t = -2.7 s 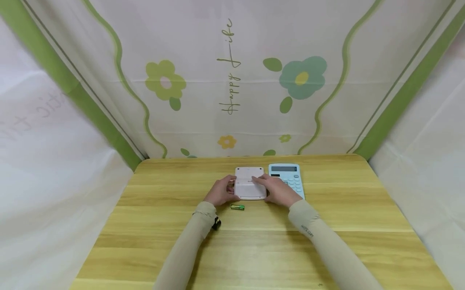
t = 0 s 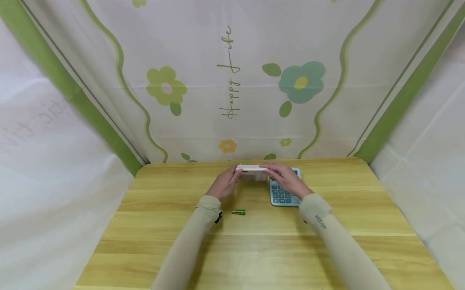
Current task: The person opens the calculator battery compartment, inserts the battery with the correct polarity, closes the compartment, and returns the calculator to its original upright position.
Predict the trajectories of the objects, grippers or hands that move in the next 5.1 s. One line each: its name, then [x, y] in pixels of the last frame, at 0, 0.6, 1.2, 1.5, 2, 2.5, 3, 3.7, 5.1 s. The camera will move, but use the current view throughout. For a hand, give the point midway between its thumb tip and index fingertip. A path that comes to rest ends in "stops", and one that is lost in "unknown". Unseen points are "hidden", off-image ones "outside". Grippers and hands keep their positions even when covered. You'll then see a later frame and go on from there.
pale pink calculator: [252, 173] [251, 174] [252, 180] [251, 181] [250, 184] stops
light blue calculator: [283, 191] [283, 191] [283, 191] [283, 191] [283, 191] [283, 191] [283, 191] [283, 191] [293, 186]
left hand: [243, 170] [240, 168] [239, 171] [238, 172] [238, 176] [238, 176] [238, 177] [237, 179] [275, 190]
right hand: [263, 170] [264, 164] [263, 162] [263, 163] [262, 166] [262, 174] [259, 173] [260, 180] [299, 167]

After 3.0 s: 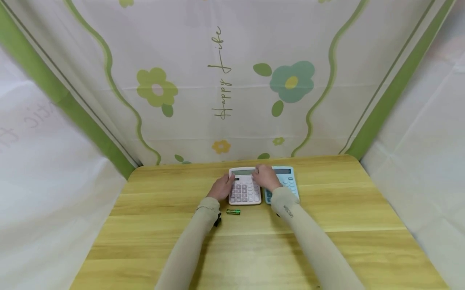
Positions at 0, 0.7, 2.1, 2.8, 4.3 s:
light blue calculator: [285, 182] [285, 182] [282, 184] [279, 180] [275, 177]
left hand: [232, 177] [231, 179] [269, 189] [267, 185] [266, 176]
right hand: [253, 173] [254, 179] [292, 165] [293, 160] [298, 165]

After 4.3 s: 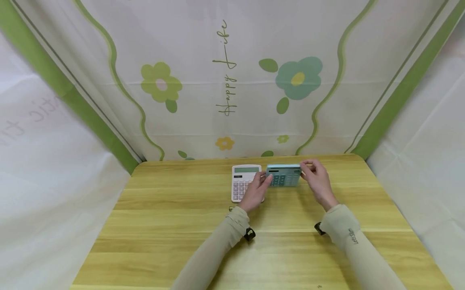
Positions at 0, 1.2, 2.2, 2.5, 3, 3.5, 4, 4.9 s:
light blue calculator: [283, 176] [285, 185] stops
left hand: [270, 174] [275, 183] [282, 193] [282, 194] [281, 194] [280, 194] stops
right hand: [302, 164] [295, 177] [295, 179] [294, 180] [293, 182] [294, 182] [285, 185] [283, 185]

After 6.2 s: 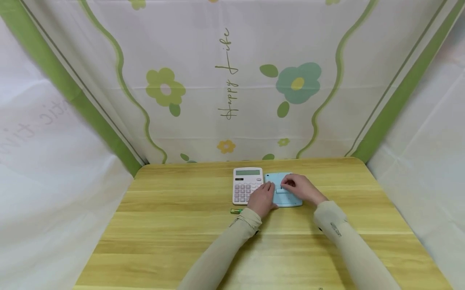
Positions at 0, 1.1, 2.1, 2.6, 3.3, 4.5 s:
light blue battery cover: [283, 190] [294, 187] [311, 190] [312, 191] [313, 191] hidden
right hand: [283, 188] [296, 184] [316, 187] [319, 190] [322, 192] [291, 192]

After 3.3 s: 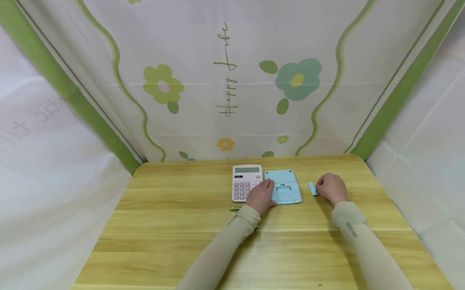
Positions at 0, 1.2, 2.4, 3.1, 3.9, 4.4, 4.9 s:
green and gold battery: [235, 209] [235, 209] [238, 207] [239, 209] [256, 199] [257, 198] [259, 196]
left hand: [277, 194] [277, 193] [240, 213] [240, 212] [260, 202] [262, 201] [264, 201]
right hand: [321, 189] [291, 190] stops

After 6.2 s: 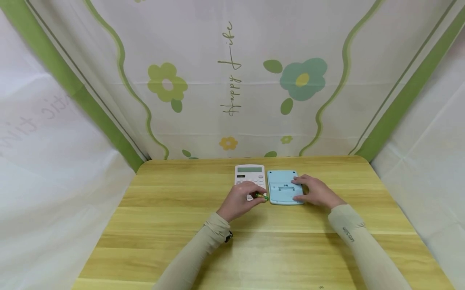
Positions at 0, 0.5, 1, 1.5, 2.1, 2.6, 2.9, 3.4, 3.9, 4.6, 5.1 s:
green and gold battery: [262, 197] [263, 195] [261, 195] [265, 191] [279, 183] [289, 186] [289, 187] [290, 188] [291, 188] [290, 190] hidden
left hand: [266, 199] [268, 196] [267, 198] [271, 193] [285, 187] [292, 189] [294, 188] [294, 188] [295, 189] stops

